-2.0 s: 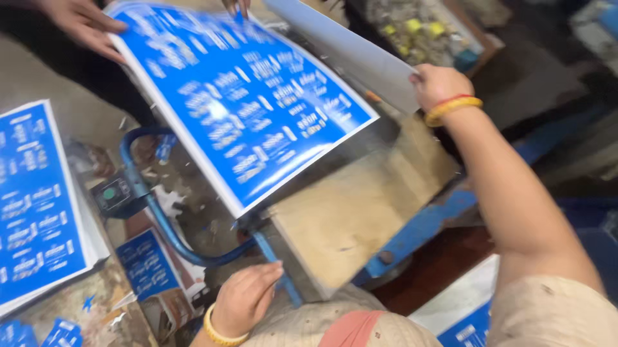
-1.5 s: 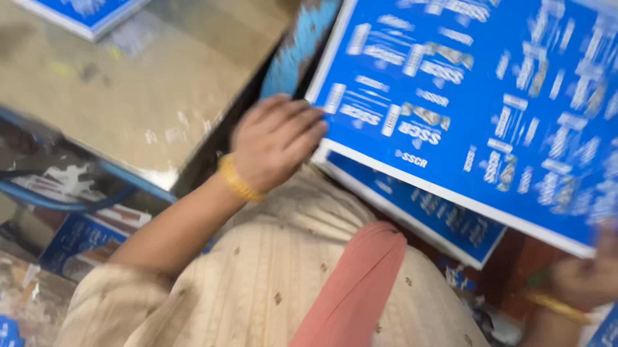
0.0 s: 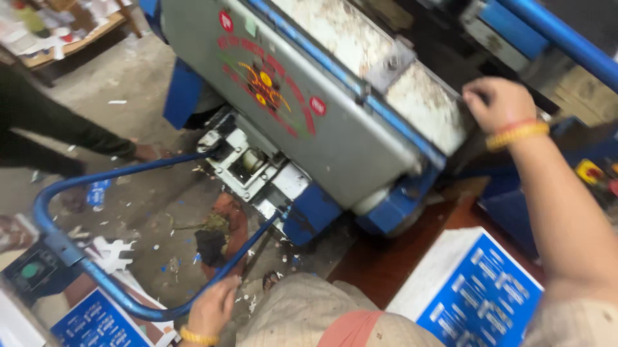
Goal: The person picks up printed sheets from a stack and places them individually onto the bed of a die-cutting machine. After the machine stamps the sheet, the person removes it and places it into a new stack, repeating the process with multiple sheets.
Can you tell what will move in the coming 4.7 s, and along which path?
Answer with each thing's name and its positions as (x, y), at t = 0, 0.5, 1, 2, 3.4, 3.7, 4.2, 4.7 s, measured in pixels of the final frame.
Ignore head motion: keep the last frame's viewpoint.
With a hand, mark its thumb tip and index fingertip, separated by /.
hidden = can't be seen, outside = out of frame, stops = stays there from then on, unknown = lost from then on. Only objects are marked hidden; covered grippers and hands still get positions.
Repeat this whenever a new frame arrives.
blue printed sheet: hidden (276, 56) outside outside outside hidden hidden hidden
blue printed sheet: hidden (146, 137) (146, 137) hidden (581, 345) (473, 313) (474, 308) (474, 308)
left hand: (234, 292)/(236, 281) (261, 311)/(266, 296) (430, 329)/(448, 325) (335, 290)/(348, 270) outside (408, 346)/(431, 321) (380, 307)/(397, 290) (239, 291)/(243, 280)
right hand: (461, 104)/(462, 94) (343, 82)/(347, 80) outside outside/(502, 342) outside outside outside (465, 186)/(458, 177)

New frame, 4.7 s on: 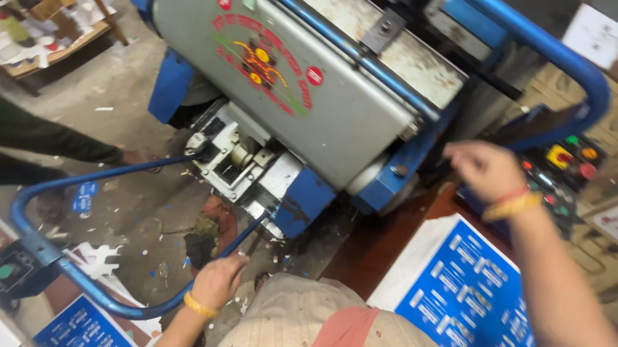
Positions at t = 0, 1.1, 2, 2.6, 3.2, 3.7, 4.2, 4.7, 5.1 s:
blue printed sheet: hidden outside outside (495, 318) (495, 318) (495, 318) hidden hidden hidden
blue printed sheet: hidden (333, 223) hidden hidden (278, 64) (577, 339) (476, 325) (459, 320) (459, 320)
left hand: (243, 271)/(247, 260) (354, 299)/(382, 281) (359, 340)/(379, 326) (227, 300)/(229, 286) (244, 330)/(252, 311) (445, 340)/(471, 329) (391, 338)/(405, 307) (350, 329)/(365, 306) (246, 320)/(249, 304)
right hand: (459, 161)/(453, 153) outside outside (483, 133)/(482, 129) (361, 89)/(366, 88) outside outside/(616, 341) (560, 284)/(563, 276) (489, 114)/(492, 107)

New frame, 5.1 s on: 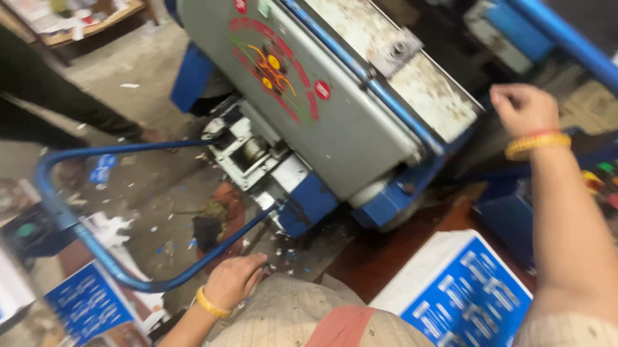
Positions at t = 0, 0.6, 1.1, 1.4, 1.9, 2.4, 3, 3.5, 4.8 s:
blue printed sheet: hidden (283, 56) (552, 314) (482, 296) (476, 290) (476, 290) (476, 290) (476, 290) hidden
blue printed sheet: hidden (172, 104) (172, 104) hidden hidden hidden (268, 56) outside (421, 292)
left hand: (260, 274)/(263, 259) (236, 293)/(244, 276) (447, 284)/(473, 279) (418, 302)/(435, 280) (393, 281)/(402, 259) (232, 259)/(232, 248) (237, 290)/(239, 276) (412, 287)/(439, 279) (278, 279)/(284, 262)
right hand: (494, 96)/(496, 91) (352, 73)/(354, 72) outside outside outside (459, 129)/(460, 122) (330, 82)/(336, 83) outside (472, 157)/(476, 148)

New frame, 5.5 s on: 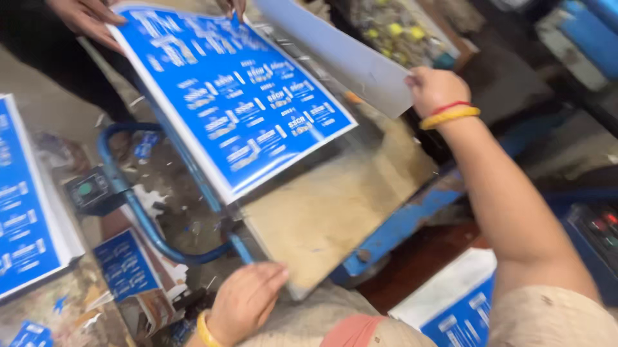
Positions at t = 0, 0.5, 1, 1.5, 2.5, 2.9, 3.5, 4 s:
blue printed sheet: (338, 56) outside outside outside outside outside hidden hidden
blue printed sheet: (232, 92) (232, 92) hidden hidden (345, 79) outside outside outside
left hand: (274, 288)/(284, 271) outside/(478, 339) (421, 332)/(440, 329) (331, 271)/(343, 259) (285, 285)/(294, 270) (459, 339)/(481, 337) (414, 336)/(440, 318) (325, 277)/(335, 254)
right hand: (410, 79)/(411, 77) outside outside outside (433, 116)/(433, 111) unknown

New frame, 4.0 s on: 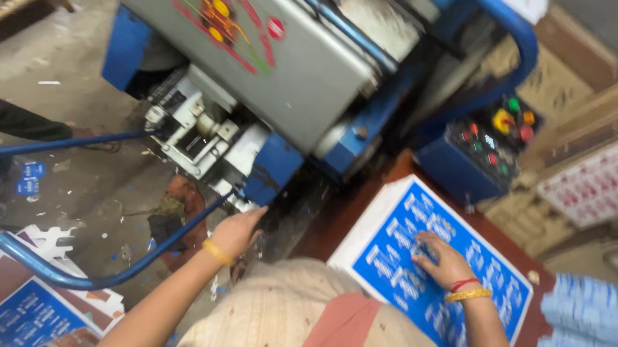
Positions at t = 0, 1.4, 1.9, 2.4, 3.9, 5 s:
blue printed sheet: hidden (543, 288) (462, 273) (435, 273) (435, 273) hidden
blue printed sheet: hidden (297, 97) hidden hidden (535, 278) (411, 244)
left hand: (258, 234)/(263, 209) (382, 258)/(407, 247) (357, 277)/(368, 243) (320, 262)/(330, 239) (383, 264)/(401, 251) (239, 238)/(242, 226)
right hand: (417, 254)/(420, 234) outside (529, 276)/(547, 269) (497, 220)/(503, 217) unknown

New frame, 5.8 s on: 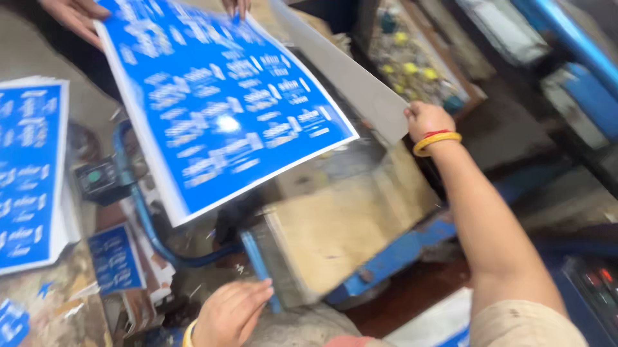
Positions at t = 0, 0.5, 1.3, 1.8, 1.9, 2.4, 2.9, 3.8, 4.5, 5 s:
blue printed sheet: (348, 77) outside outside outside outside outside outside hidden hidden hidden
blue printed sheet: (222, 101) (222, 101) hidden hidden hidden (311, 83) outside (464, 346) stops
blue printed sheet: hidden hidden hidden hidden hidden (147, 121) (147, 121) hidden hidden (303, 92)
left hand: (258, 307)/(265, 293) outside outside (280, 310)/(289, 294) (254, 308)/(261, 295) (222, 336)/(228, 320) (404, 313)/(431, 308) outside/(399, 331) (219, 319)/(222, 308) (231, 336)/(237, 319)
right hand: (406, 111)/(409, 112) outside outside (553, 255)/(559, 246) (534, 193)/(540, 185) (365, 117)/(367, 117) unknown

